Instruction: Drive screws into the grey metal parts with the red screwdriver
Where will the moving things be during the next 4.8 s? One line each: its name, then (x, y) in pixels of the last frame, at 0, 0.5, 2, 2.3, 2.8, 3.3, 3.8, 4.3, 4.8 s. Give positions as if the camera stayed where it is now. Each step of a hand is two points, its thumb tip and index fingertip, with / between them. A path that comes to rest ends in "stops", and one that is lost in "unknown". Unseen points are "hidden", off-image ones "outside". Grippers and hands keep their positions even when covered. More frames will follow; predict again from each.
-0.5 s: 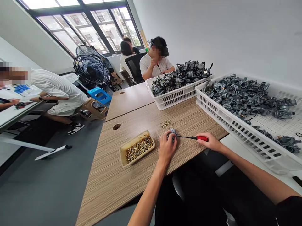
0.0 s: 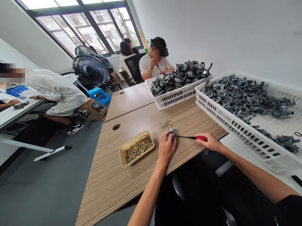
left hand: (174, 137)/(175, 135) (174, 137)/(175, 135) (174, 137)/(175, 135) (174, 137)/(174, 135) (174, 136)/(170, 129) (174, 136)/(167, 132) (175, 137)/(168, 129) stops

